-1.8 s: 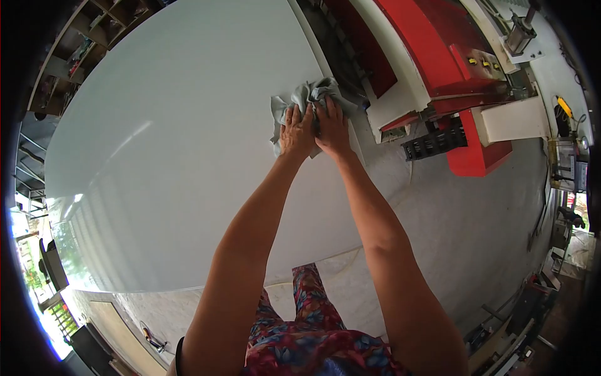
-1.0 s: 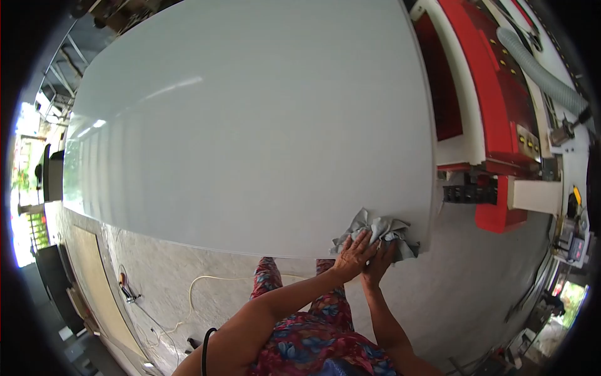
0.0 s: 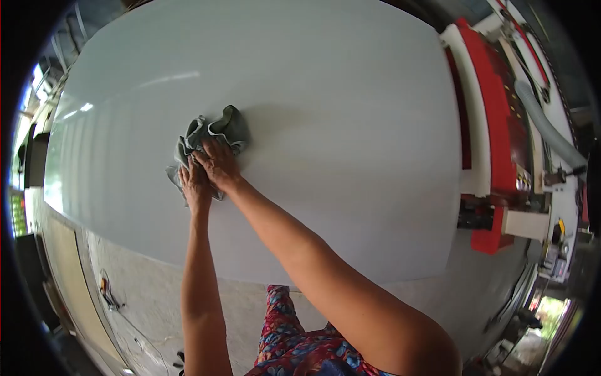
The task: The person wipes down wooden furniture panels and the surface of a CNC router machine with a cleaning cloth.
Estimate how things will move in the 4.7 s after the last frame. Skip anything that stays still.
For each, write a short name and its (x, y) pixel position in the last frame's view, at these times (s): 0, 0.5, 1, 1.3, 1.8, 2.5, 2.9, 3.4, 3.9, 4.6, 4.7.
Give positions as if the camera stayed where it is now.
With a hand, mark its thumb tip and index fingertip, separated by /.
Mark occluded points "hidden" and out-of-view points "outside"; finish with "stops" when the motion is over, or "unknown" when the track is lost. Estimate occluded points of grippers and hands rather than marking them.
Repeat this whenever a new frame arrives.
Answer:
gray cleaning cloth: (207, 147) (392, 147) (446, 220) (442, 250) (450, 222) (454, 199) (451, 190) (449, 157) (450, 153) (420, 119) (405, 98)
left hand: (204, 170)/(194, 156) (380, 166)/(378, 147) (434, 235)/(443, 221) (429, 267)/(438, 255) (445, 237)/(449, 225) (453, 214)/(452, 201) (455, 206)/(453, 193) (457, 172)/(453, 159) (457, 169)/(452, 156) (423, 141)/(414, 128) (408, 118)/(397, 106)
right hand: (203, 164)/(196, 150) (383, 165)/(389, 146) (437, 236)/(449, 223) (430, 265)/(443, 256) (445, 236)/(455, 226) (452, 213)/(459, 198) (450, 207)/(458, 191) (449, 171)/(457, 156) (449, 169)/(455, 152) (420, 136)/(423, 120) (405, 112)/(404, 98)

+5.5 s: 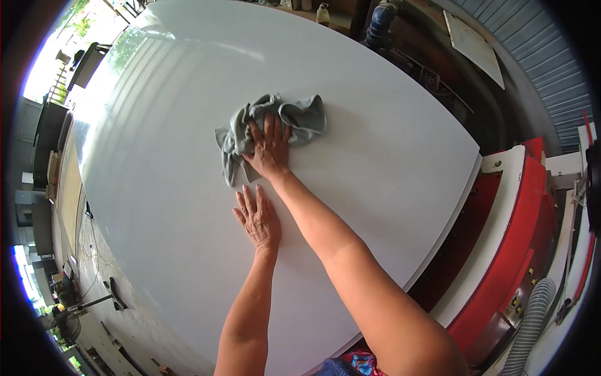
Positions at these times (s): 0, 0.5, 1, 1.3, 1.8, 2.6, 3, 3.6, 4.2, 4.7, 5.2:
gray cleaning cloth: (265, 124) (366, 74) (451, 147) (311, 120) (460, 159) (358, 317) (308, 362) (348, 320) (298, 370) outside outside
right hand: (243, 153)/(252, 121) (347, 80)/(363, 66) (441, 146)/(460, 146) (301, 141)/(306, 123) (454, 167)/(467, 160) (348, 329)/(361, 324) (303, 373)/(306, 369) (337, 332)/(347, 324) outside/(285, 374) outside outside

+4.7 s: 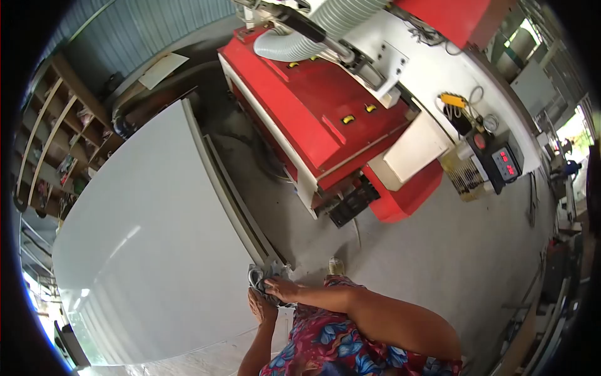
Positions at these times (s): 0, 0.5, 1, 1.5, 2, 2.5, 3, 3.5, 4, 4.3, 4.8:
gray cleaning cloth: (266, 281) (313, 274) (346, 268) (361, 263) (410, 259) (466, 245) (460, 231) (472, 208) (496, 192) (498, 186) (495, 158)
left hand: (271, 299)/(252, 288) (314, 288)/(307, 268) (342, 277)/(343, 256) (356, 271)/(361, 252) (408, 265)/(414, 247) (462, 253)/(470, 238) (459, 235)/(463, 221) (473, 211)/(473, 195) (491, 191)/(488, 180) (496, 181)/(492, 170) (493, 155)/(488, 148)
right hand: (272, 296)/(267, 292) (322, 285)/(311, 276) (347, 280)/(343, 266) (360, 275)/(359, 260) (407, 266)/(408, 256) (463, 256)/(465, 245) (459, 240)/(458, 231) (470, 216)/(469, 207) (501, 191)/(494, 187) (500, 182)/(493, 181) (496, 156)/(493, 153)

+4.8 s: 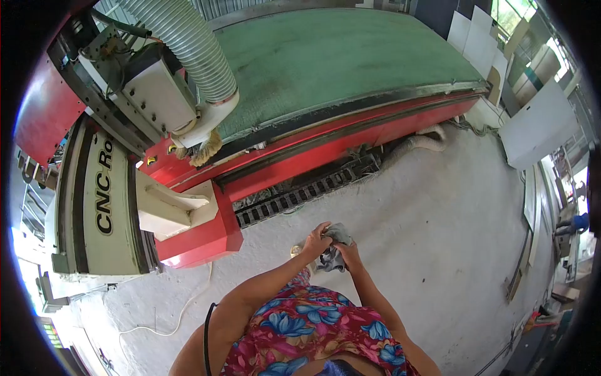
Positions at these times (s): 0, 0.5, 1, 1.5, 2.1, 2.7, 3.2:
gray cleaning cloth: (334, 244) (332, 187) (300, 138) (336, 129) (345, 127) (400, 142) (368, 152)
left hand: (329, 238)/(328, 222) (302, 216)/(297, 205) (299, 227)/(292, 223) (323, 206)/(318, 204) (331, 200)/(328, 200) (331, 227)/(326, 226) (337, 230)/(332, 229)
right hand: (332, 243)/(334, 234) (333, 192)/(339, 180) (301, 144)/(294, 138) (338, 126)/(336, 122) (351, 134)/(347, 124) (399, 139)/(407, 140) (374, 162)/(374, 151)

